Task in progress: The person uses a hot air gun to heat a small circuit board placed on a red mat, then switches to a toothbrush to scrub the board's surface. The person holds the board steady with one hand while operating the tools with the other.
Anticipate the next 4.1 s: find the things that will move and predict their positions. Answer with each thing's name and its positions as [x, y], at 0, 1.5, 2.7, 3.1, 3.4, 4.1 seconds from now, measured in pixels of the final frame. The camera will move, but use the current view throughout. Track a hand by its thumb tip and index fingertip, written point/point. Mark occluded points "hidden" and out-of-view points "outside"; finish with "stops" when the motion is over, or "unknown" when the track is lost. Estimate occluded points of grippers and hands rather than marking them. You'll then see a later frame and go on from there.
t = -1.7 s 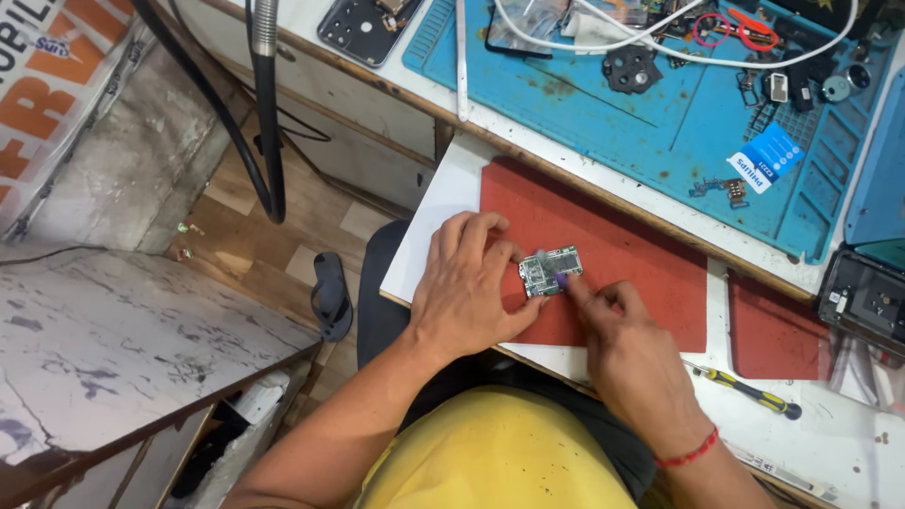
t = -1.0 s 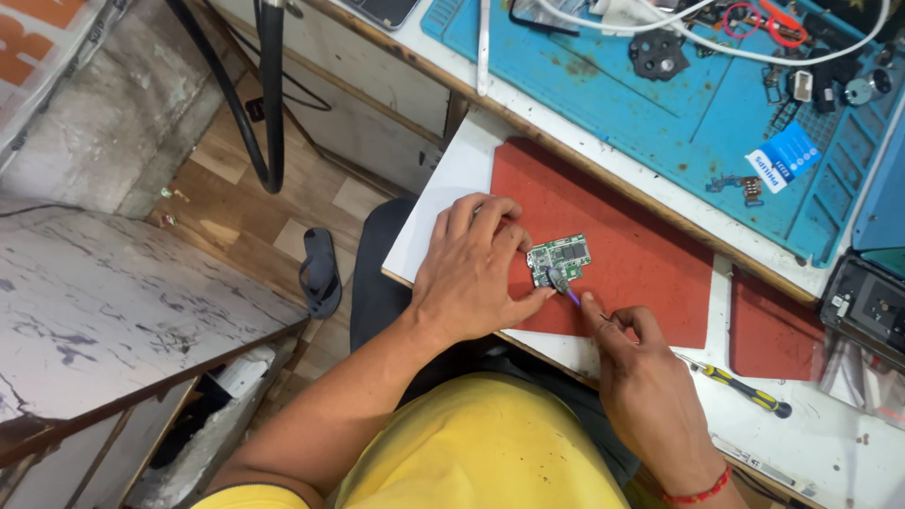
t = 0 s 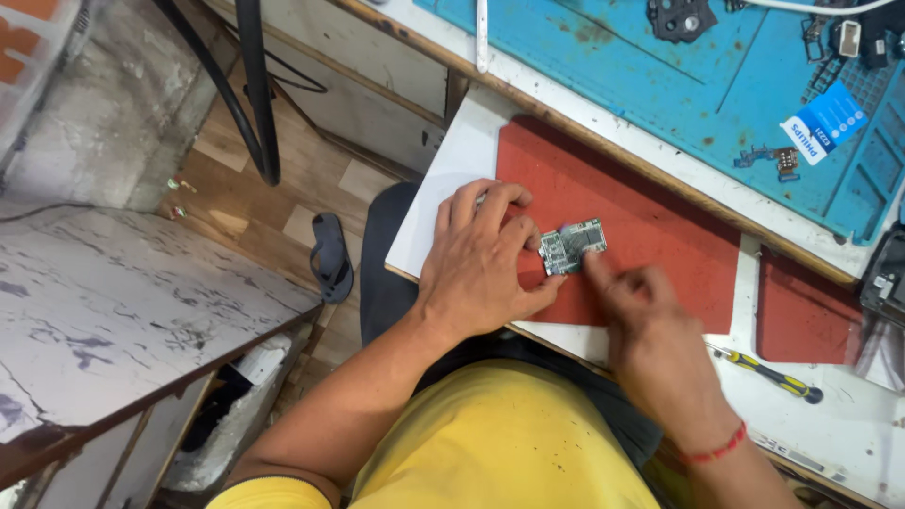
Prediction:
purple toothbrush: [583, 254] [553, 262] [576, 247] [592, 232] [591, 242] [610, 232]
left hand: [551, 283]/[524, 253] [551, 281]/[532, 225] stops
right hand: [624, 315]/[596, 253] [616, 310]/[575, 248] [616, 301]/[585, 246] [616, 306]/[592, 248] [621, 310]/[598, 252] [637, 303]/[614, 245]

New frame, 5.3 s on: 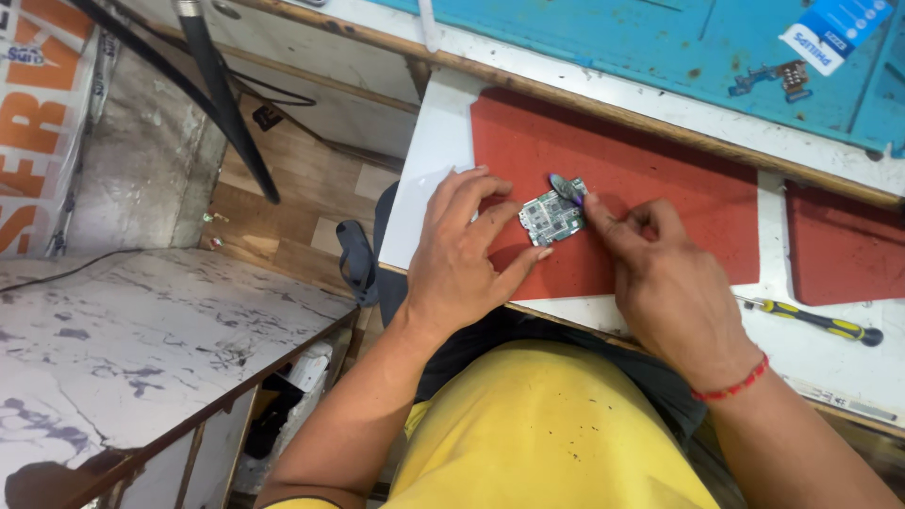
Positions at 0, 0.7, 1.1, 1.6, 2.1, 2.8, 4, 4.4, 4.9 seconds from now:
purple toothbrush: [577, 199] [563, 228] [556, 223] [562, 221] [584, 223] [695, 193] [718, 244] stops
black hot air gun: hidden hidden hidden hidden hidden outside [393, 237] [422, 252] [416, 252]
left hand: [543, 255]/[518, 211] [541, 261]/[512, 213] [538, 257]/[514, 211] [538, 253]/[513, 207] [534, 254]/[506, 204] outside [433, 205]/[444, 208] [468, 220]/[473, 213] [472, 224]/[469, 209]
right hand: [622, 272]/[582, 220] [611, 284]/[568, 230] [627, 276]/[580, 216] [627, 261]/[585, 206] [642, 275]/[611, 221] [689, 227]/[712, 196] [586, 259]/[603, 189] [593, 238]/[575, 187] [591, 225]/[581, 181]

